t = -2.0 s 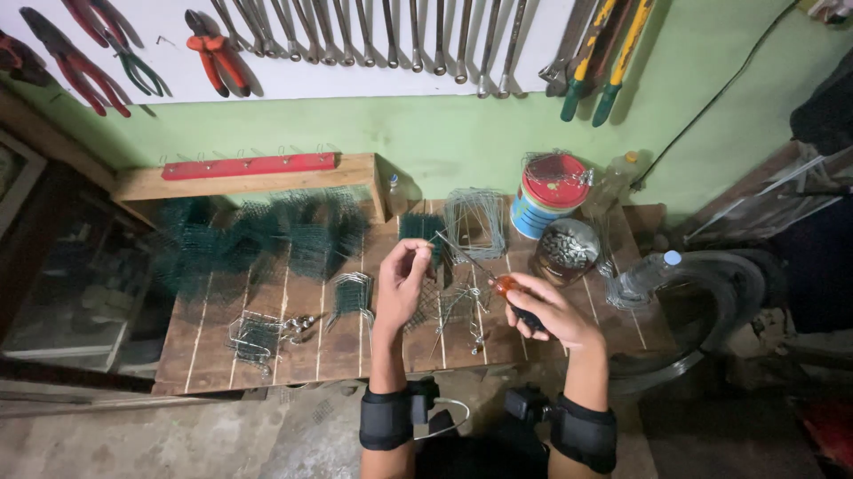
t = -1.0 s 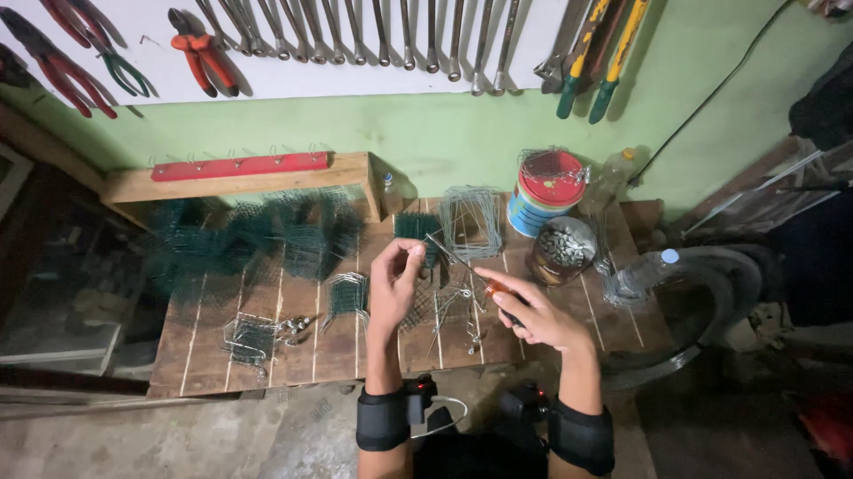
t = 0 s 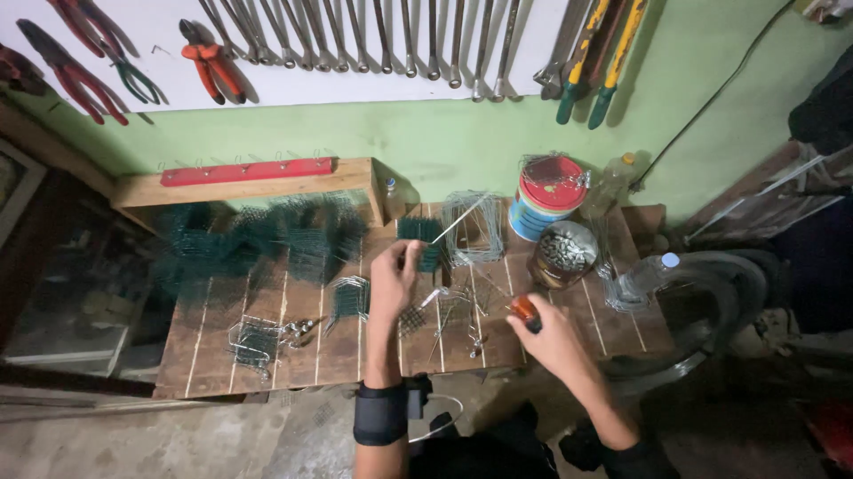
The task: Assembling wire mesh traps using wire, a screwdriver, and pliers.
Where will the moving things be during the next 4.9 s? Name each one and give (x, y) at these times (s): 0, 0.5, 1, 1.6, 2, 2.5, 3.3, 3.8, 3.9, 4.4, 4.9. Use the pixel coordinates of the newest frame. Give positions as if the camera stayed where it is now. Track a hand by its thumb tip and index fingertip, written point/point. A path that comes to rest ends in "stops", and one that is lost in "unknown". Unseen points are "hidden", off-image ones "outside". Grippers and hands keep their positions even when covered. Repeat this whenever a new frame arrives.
orange-handled screwdriver: (512, 301) (543, 214) (571, 239) (562, 265) (559, 274) (556, 259) (549, 238) (528, 234) (526, 234) (491, 272) (509, 243)
wire-framed mesh trap panel: (426, 266) (456, 270) (445, 240) (432, 266) (427, 280) (431, 284) (455, 291) (463, 295) (463, 296) (468, 290) (474, 293)
left hand: (417, 243)/(423, 246) (457, 257)/(468, 255) (398, 230)/(432, 207) (471, 247)/(427, 214) (472, 258)/(418, 228) (473, 254)/(394, 229) (459, 279)/(473, 274) (477, 286)/(477, 276) (476, 287)/(476, 277) (473, 284)/(472, 283) (454, 300)/(461, 271)
right hand: (512, 316)/(527, 289) (499, 241)/(514, 232) (512, 235)/(535, 236) (501, 254)/(520, 254) (496, 259)/(523, 257) (497, 257)/(531, 254) (500, 261)/(514, 245) (488, 266)/(503, 250) (486, 267)/(502, 250) (482, 271)/(490, 264) (491, 275)/(496, 256)

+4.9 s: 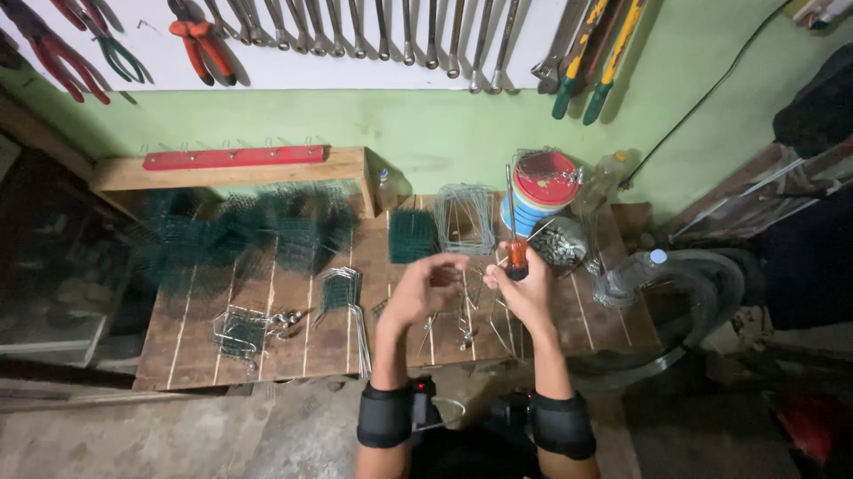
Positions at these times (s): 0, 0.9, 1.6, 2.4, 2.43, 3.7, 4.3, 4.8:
orange-handled screwdriver: (514, 237) (551, 234) (529, 286) (516, 287) (514, 287) (494, 289) (491, 301) (491, 303)
wire-framed mesh trap panel: (477, 286) (455, 255) (435, 288) (425, 293) (424, 293) (419, 290) (428, 287) (429, 288)
left hand: (457, 292)/(466, 264) (495, 278)/(497, 257) (469, 256)/(465, 241) (458, 254)/(453, 243) (457, 253)/(453, 242) (442, 250)/(439, 252) (449, 248)/(443, 251) (451, 245)/(446, 251)
right hand: (494, 269)/(501, 249) (512, 261)/(523, 239) (532, 312)/(539, 277) (523, 315)/(522, 279) (523, 315)/(520, 279) (500, 308)/(491, 281) (507, 310)/(489, 283) (504, 314)/(489, 286)

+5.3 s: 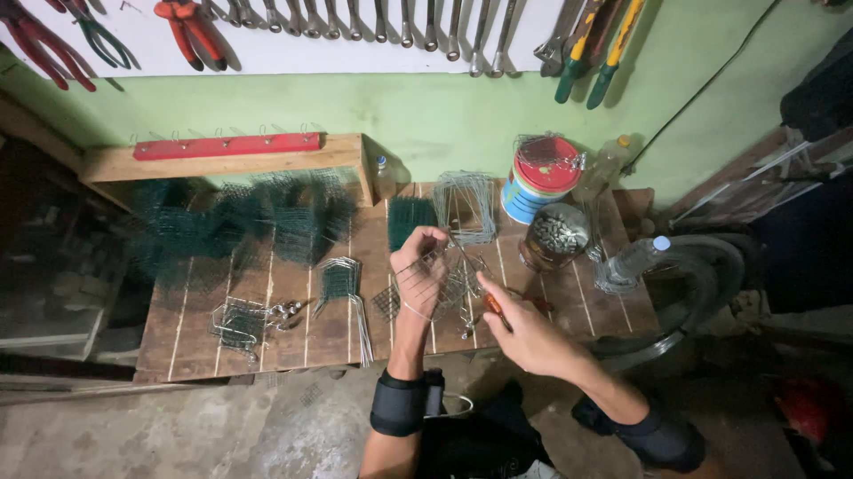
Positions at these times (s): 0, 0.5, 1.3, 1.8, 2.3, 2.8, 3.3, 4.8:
orange-handled screwdriver: (485, 294) (511, 281) (557, 222) (524, 212) (551, 231) (565, 233) (534, 261) (507, 272)
wire-framed mesh trap panel: (421, 282) (416, 272) (435, 290) (431, 293) (463, 260) (472, 263) (470, 253) (467, 218)
left hand: (435, 254)/(440, 238) (441, 238)/(427, 234) (483, 252)/(479, 245) (478, 257)/(475, 244) (485, 260)/(476, 222) (503, 264)/(501, 237) (488, 242)/(487, 224) (460, 201)/(448, 191)
right hand: (489, 318)/(484, 271) (521, 302)/(525, 261) (510, 243)/(524, 230) (500, 247)/(505, 235) (504, 240)/(513, 238) (516, 241)/(526, 231) (527, 266)/(523, 263) (548, 227)/(545, 220)

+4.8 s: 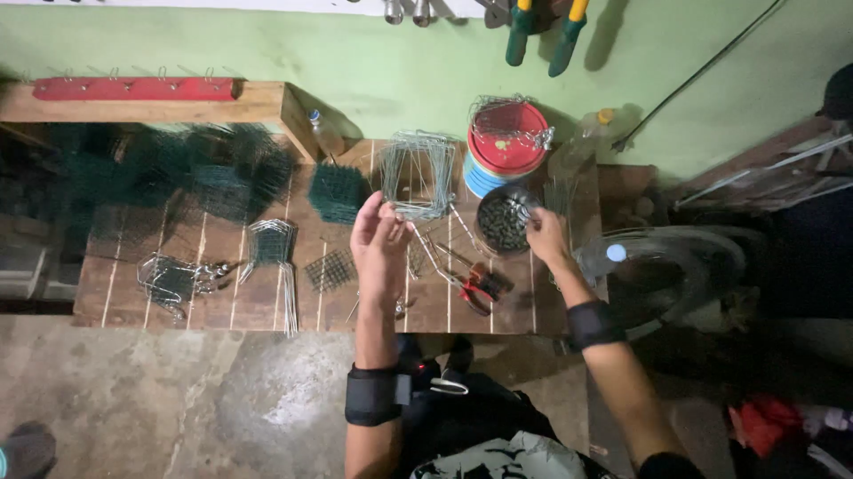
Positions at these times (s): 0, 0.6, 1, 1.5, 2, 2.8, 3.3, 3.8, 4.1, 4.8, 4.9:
wire-framed mesh trap panel: (397, 233) (371, 215) (372, 217) (373, 223) (378, 228) (397, 235) (382, 269) (385, 285) (387, 287) (389, 293) (388, 294)
small metal spring: hidden hidden hidden hidden hidden (488, 202) (452, 235) (458, 238) (457, 244) (449, 252) (424, 259)
left hand: (387, 213)/(380, 193) (366, 223)/(360, 210) (369, 226)/(364, 212) (367, 237)/(362, 222) (372, 241)/(366, 225) (385, 220)/(383, 199) (373, 253)/(382, 230) (386, 273)/(397, 249) (389, 274)/(401, 252) stops
right hand: (528, 220)/(528, 211) (522, 214)/(516, 206) (516, 222)/(509, 212) (521, 209)/(515, 202) (519, 209)/(508, 204) (483, 211)/(495, 204) (450, 243)/(457, 227) (451, 251)/(465, 226) (454, 255)/(469, 229) (446, 261)/(461, 237) (440, 264)/(457, 237)

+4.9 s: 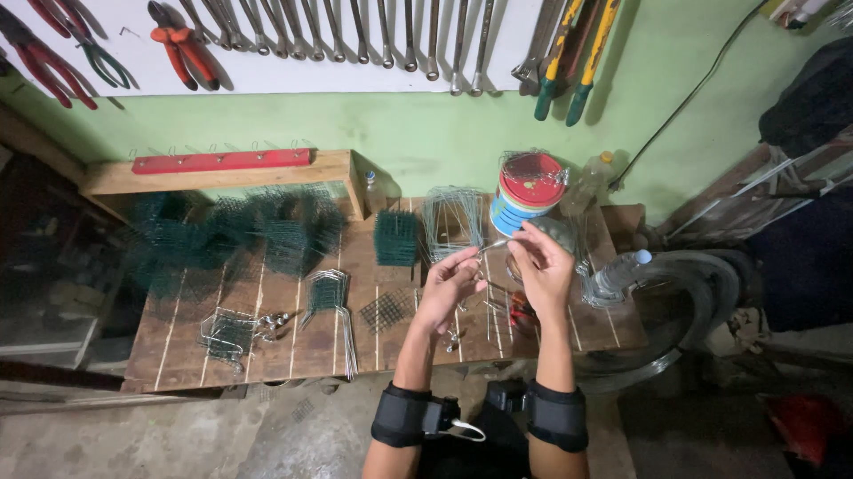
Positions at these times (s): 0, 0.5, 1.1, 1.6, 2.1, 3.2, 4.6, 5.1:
orange-handled screwdriver: (510, 294) (510, 294) (510, 294) (510, 294) (510, 294) (512, 278) (529, 247) (525, 246)
wire-framed mesh trap panel: (467, 282) (477, 284) (469, 289) (445, 294) (420, 292) (413, 280) (444, 284) (444, 285)
small metal spring: (498, 243) (468, 266) (453, 252) (428, 266) (405, 279) hidden hidden hidden
left hand: (472, 265)/(477, 250) (464, 260)/(467, 234) (436, 247)/(448, 231) (423, 260)/(423, 234) (399, 257)/(402, 243) (405, 250)/(413, 235) (441, 253)/(448, 235) (441, 254)/(449, 237)
right hand: (513, 244)/(523, 223) (502, 265)/(499, 245) (483, 277)/(483, 264) (454, 285)/(453, 283) (446, 289)/(435, 281) (522, 282)/(525, 284) (601, 252)/(578, 243) (597, 251)/(579, 251)

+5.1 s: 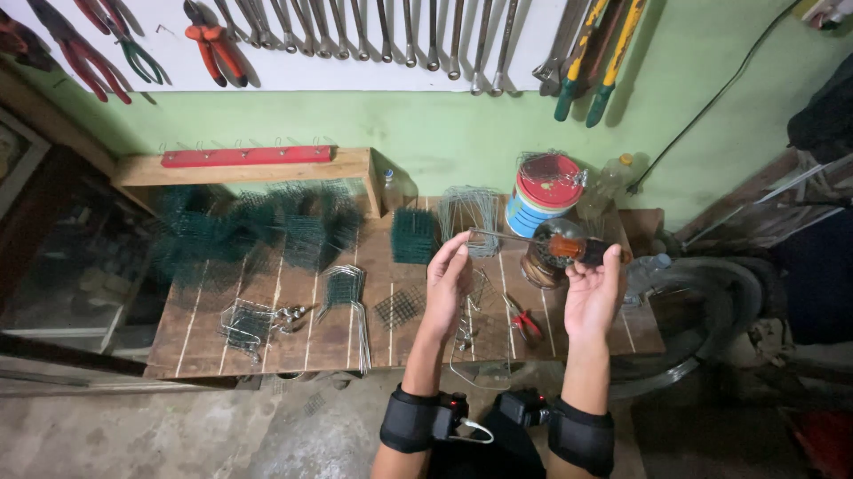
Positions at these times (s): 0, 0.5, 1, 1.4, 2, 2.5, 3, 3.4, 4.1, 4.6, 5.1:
orange-handled screwdriver: (549, 245) (546, 246) (545, 247) (540, 251) (545, 251) (548, 251) (548, 253) (548, 253) (550, 252) (546, 283) (532, 273)
wire-framed mesh trap panel: (467, 282) (468, 283) (465, 284) (464, 284) (468, 283) (471, 283) (472, 285) (471, 283) (470, 285) (466, 297) (462, 304)
left hand: (464, 251)/(472, 235) (464, 251)/(471, 236) (461, 252)/(469, 236) (461, 251)/(468, 238) (467, 253)/(473, 238) (471, 255)/(478, 237) (474, 259)/(479, 234) (474, 258)/(478, 233) (474, 257)/(480, 236) (475, 265)/(485, 253) (475, 264)/(486, 249)
right hand: (622, 251)/(603, 251) (616, 250)/(596, 251) (617, 250)/(599, 252) (607, 251)/(594, 255) (612, 250)/(603, 262) (615, 251)/(604, 262) (616, 252)/(601, 259) (619, 251)/(603, 260) (618, 252)/(603, 261) (572, 295)/(554, 273) (549, 299)/(526, 274)

